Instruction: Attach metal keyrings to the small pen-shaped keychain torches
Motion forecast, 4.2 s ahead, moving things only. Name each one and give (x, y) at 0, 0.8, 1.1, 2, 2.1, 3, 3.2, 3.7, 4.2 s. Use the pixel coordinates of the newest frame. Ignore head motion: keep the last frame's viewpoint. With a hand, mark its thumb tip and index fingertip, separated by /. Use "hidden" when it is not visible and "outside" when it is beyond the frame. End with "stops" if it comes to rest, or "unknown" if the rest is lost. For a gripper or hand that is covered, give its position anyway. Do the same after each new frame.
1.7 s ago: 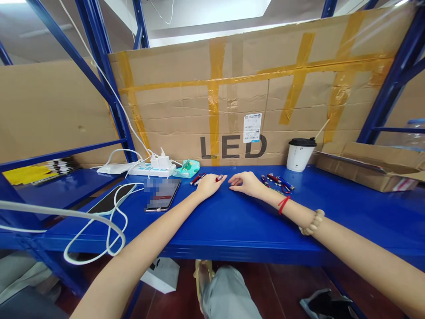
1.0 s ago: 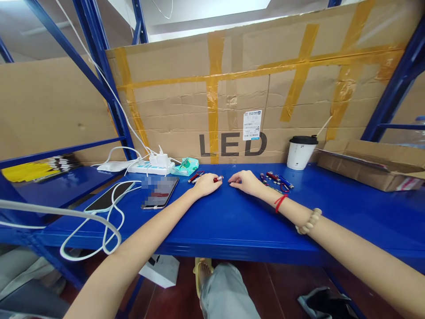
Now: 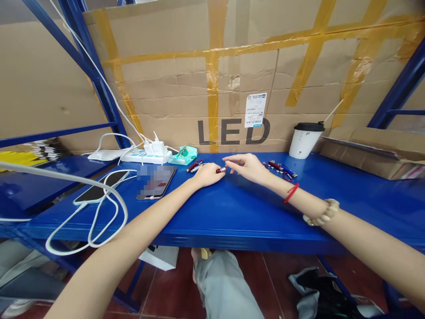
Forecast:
red keychain torch: (220, 171) (225, 164) (224, 163) (230, 167) (228, 165) (221, 160) (221, 160) (225, 164) (224, 180)
left hand: (224, 171)/(219, 179) (231, 168)/(221, 175) (232, 165)/(221, 174) (236, 169)/(230, 180) (236, 167)/(231, 178) (233, 162)/(226, 171) (233, 162)/(225, 170) (233, 163)/(224, 175) (229, 179)/(223, 180)
right hand: (227, 164)/(221, 162) (230, 157)/(223, 157) (228, 158)/(223, 160) (252, 140)/(243, 151) (257, 140)/(251, 147) (262, 173)/(258, 170) (262, 175)/(261, 174) (251, 167)/(255, 172) (240, 175)/(238, 173)

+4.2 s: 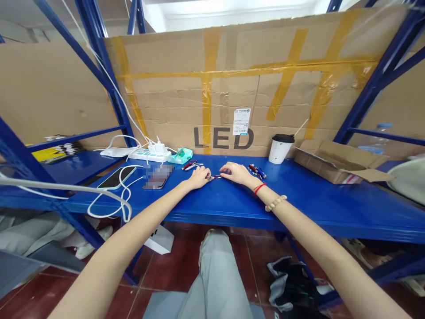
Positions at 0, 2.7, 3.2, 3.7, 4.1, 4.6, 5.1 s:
red keychain torch: (210, 178) (199, 195) (199, 195) (199, 195) (205, 186) (208, 164) (209, 167)
small red end cap with keyring: (217, 176) (215, 184) stops

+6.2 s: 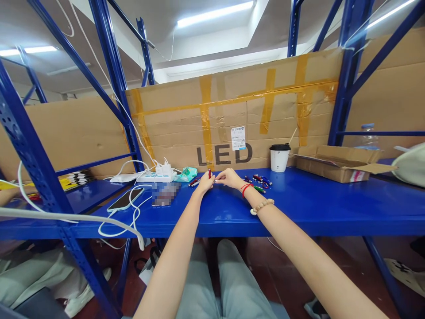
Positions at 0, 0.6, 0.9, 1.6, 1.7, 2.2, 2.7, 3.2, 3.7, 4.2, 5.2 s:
red keychain torch: (210, 175) (211, 178) (210, 177) (210, 176) (209, 175) (213, 176) (213, 176) (209, 184) hidden hidden hidden
small red end cap with keyring: (216, 181) (213, 187) (212, 187) (214, 183) (214, 181) (214, 173) (214, 172) hidden hidden hidden hidden
left hand: (215, 175)/(212, 177) (213, 179)/(213, 181) (214, 180)/(213, 182) (214, 176)/(214, 178) (214, 174)/(214, 178) (218, 178)/(217, 184) (217, 176)/(217, 184) (215, 183)/(207, 184) (204, 180)/(207, 178) (215, 187)/(220, 188) (218, 182)/(221, 184)
right hand: (215, 183)/(214, 181) (212, 189)/(216, 193) (210, 189)/(217, 194) (216, 183)/(218, 188) (218, 181)/(218, 186) (215, 174)/(212, 176) (215, 173)/(212, 175) (221, 184)/(218, 182) (237, 179)/(242, 175) (240, 180)/(247, 176) (243, 173)/(240, 173)

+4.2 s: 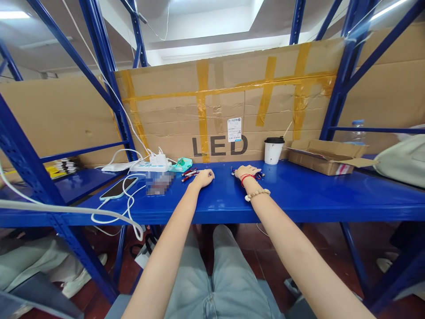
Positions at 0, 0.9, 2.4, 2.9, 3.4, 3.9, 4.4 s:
left hand: (210, 177)/(214, 179) (213, 173)/(215, 174) (211, 175)/(211, 169) (214, 170)/(213, 172) stops

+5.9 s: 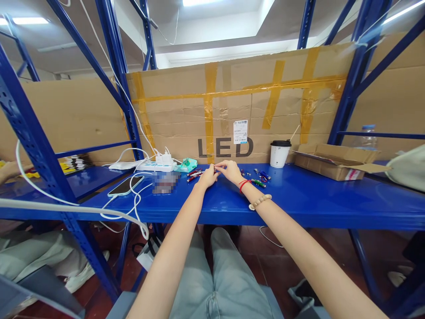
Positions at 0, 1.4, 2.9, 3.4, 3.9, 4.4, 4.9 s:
right hand: (216, 167)/(214, 167) (247, 169)/(246, 167) (240, 172)/(244, 170) unknown

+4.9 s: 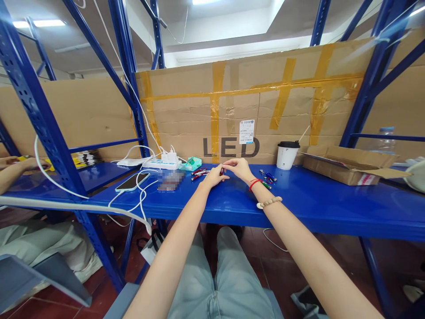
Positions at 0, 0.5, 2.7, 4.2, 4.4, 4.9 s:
left hand: (229, 178)/(226, 173) (228, 177)/(228, 174) (228, 174)/(224, 181) stops
right hand: (223, 166)/(223, 166) (222, 169)/(222, 169) (242, 166)/(245, 167) (224, 170)/(222, 169) stops

